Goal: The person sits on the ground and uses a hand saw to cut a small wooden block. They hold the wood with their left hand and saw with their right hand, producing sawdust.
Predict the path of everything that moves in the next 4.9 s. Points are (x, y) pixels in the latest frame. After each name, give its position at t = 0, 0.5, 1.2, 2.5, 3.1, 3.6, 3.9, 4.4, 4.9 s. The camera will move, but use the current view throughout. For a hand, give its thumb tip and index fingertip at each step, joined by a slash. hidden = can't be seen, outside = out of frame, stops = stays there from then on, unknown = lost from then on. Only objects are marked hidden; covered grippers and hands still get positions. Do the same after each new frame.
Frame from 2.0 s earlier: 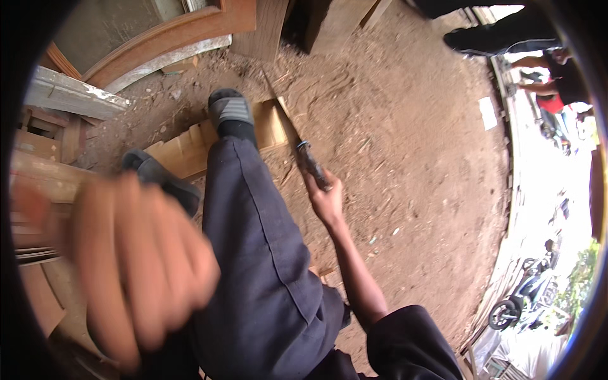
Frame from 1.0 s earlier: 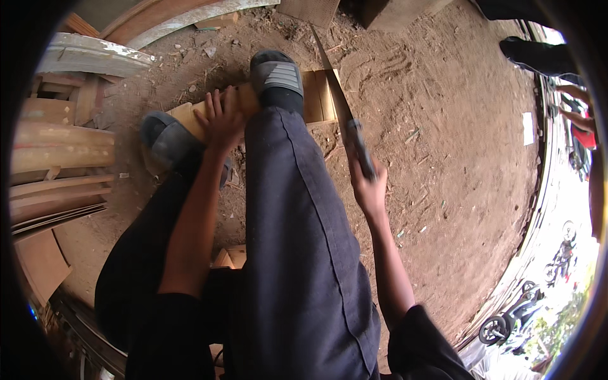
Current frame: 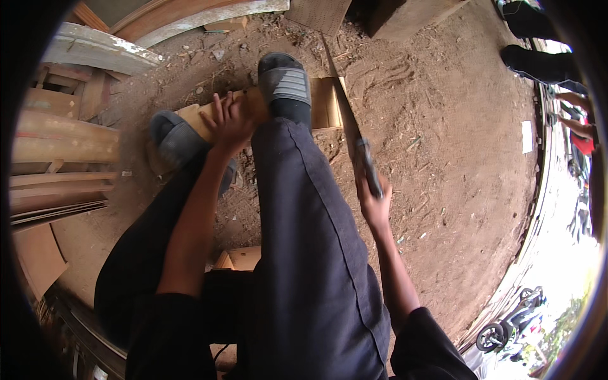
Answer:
hand saw with dark handle: (356, 135) (348, 125) (358, 160) (351, 152) (351, 119) (352, 123) (354, 168) (353, 170) (351, 159)
left hand: (249, 117)/(237, 95) (248, 119)/(233, 98) (246, 121)/(232, 98) (246, 122)/(236, 98) (247, 118)/(237, 97) (258, 121)/(253, 87) (254, 121)/(247, 91) stops
right hand: (362, 176)/(359, 182) (354, 167)/(352, 173) (366, 204)/(363, 206) (357, 195)/(355, 197) (354, 171)/(353, 173) (353, 168)/(352, 171) (357, 214)/(356, 212) (359, 219)/(358, 212) (358, 208)/(356, 211)

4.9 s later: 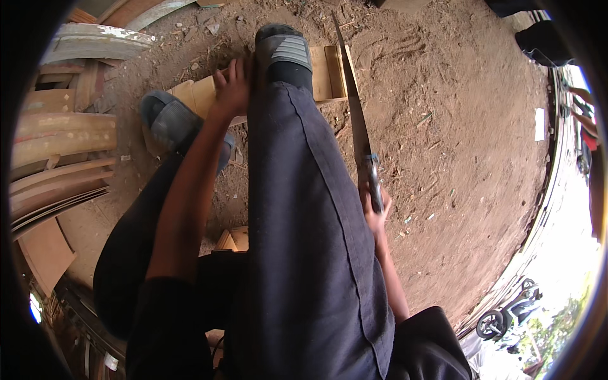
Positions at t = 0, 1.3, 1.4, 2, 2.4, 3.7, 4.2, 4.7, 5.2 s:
hand saw with dark handle: (361, 135) (360, 141) (363, 149) (361, 100) (358, 130) (363, 155) (362, 155) (361, 146) (365, 142)
right hand: (366, 188)/(365, 191) (365, 197)/(365, 187) (368, 202)/(367, 193) (362, 154)/(361, 160) (363, 184)/(361, 186) (365, 202)/(363, 203) (367, 200)/(365, 196) (364, 201)/(362, 203) (367, 195)/(365, 193)

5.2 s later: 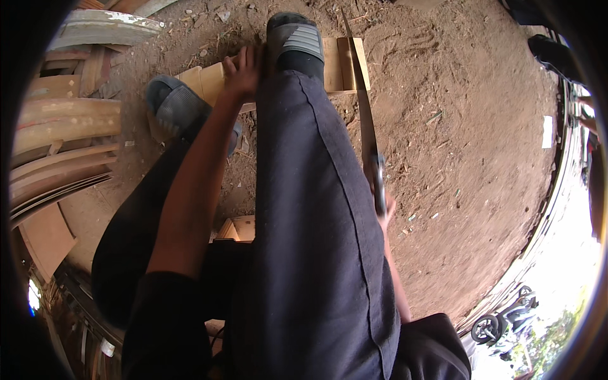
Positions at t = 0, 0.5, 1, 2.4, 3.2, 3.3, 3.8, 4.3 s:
hand saw with dark handle: (370, 135) (367, 120) (363, 116) (366, 135) (369, 139) (371, 163) (372, 166) (368, 141)
left hand: (265, 78)/(258, 47) (263, 80)/(258, 46) (245, 51)/(239, 39) (243, 47)/(230, 57) stops
right hand: (371, 190)/(368, 187) (371, 175)/(367, 180) (365, 166)/(363, 169) (369, 188)/(368, 189) (368, 193)/(368, 193) (371, 209)/(370, 208) (368, 220)/(368, 217) (368, 196)/(366, 200)

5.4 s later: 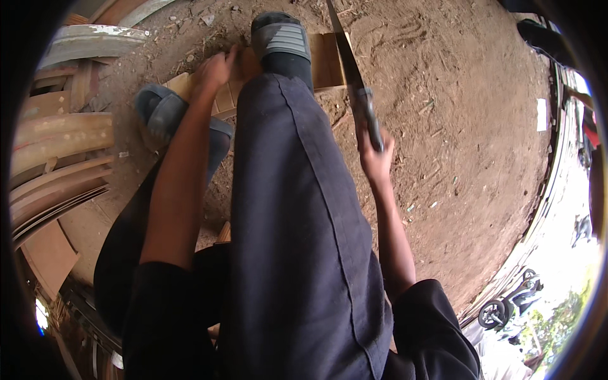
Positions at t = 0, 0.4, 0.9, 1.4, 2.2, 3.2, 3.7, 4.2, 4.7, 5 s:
hand saw with dark handle: (358, 84) (353, 63) (358, 67) (356, 86) (331, 69) (342, 85) (350, 89) (328, 90) (337, 80) (344, 112)
notched light wooden block: (242, 74) (239, 73) (241, 73) (240, 76) (246, 81) (232, 90) (131, 209) stops
left hand: (235, 47)/(223, 55) (235, 47)/(221, 56) (235, 45)/(222, 55) (231, 47)/(220, 56) (217, 61)/(202, 60) (218, 66)/(212, 59) outside outside outside (237, 372)/(316, 316)
right hand: (363, 131)/(360, 138) (359, 108)/(356, 117) (363, 114)/(360, 122) (361, 137)/(359, 143) (338, 115)/(338, 122) (351, 131)/(350, 138) (358, 136)/(357, 141) (344, 134)/(345, 143) (345, 134)/(343, 142) (353, 162)/(351, 164)

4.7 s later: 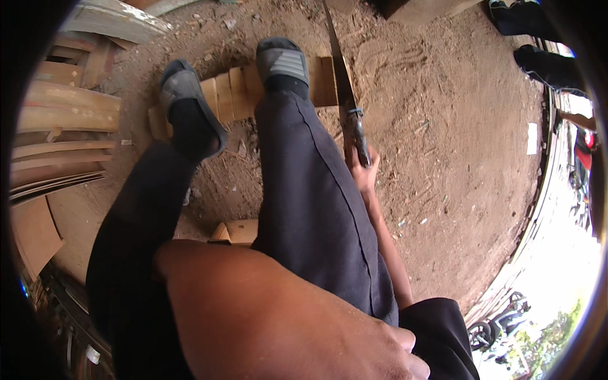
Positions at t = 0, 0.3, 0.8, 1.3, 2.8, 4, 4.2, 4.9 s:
hand saw with dark handle: (348, 97) (351, 126) (354, 124) (351, 115) (342, 107) (347, 121) (352, 127) (346, 86)
left hand: outside/(345, 379) (264, 321)/(342, 267) (255, 61)/(245, 57) (253, 72)/(244, 65) (251, 76)/(242, 63) (244, 75)/(236, 62) (251, 76)/(243, 63) (249, 76)/(242, 63)
right hand: (350, 146)/(347, 153) (355, 172)/(353, 175) (353, 163)/(350, 167) (353, 160)/(350, 167) (339, 153)/(338, 155) (352, 168)/(349, 171) (356, 172)/(352, 178) (348, 128)/(346, 136)

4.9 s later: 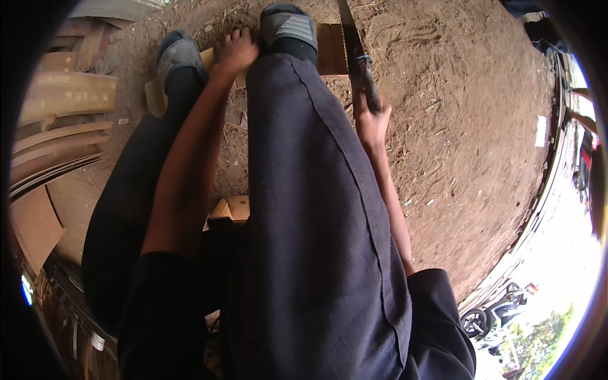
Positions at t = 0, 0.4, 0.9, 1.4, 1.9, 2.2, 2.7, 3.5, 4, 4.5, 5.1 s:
hand saw with dark handle: (359, 55) (363, 91) (365, 120) (360, 131) (360, 124) (357, 50) (363, 75) (361, 78) (356, 53) (356, 43) (351, 41)
right hand: (360, 99)/(357, 108) (366, 142)/(362, 141) (367, 175)/(363, 170) (366, 176)/(362, 177) (363, 176)/(361, 173) (360, 96)/(357, 108) (365, 123)/(360, 131) (361, 125)/(358, 134) (362, 97)/(358, 106) (359, 83)/(357, 98) (352, 84)/(353, 95)

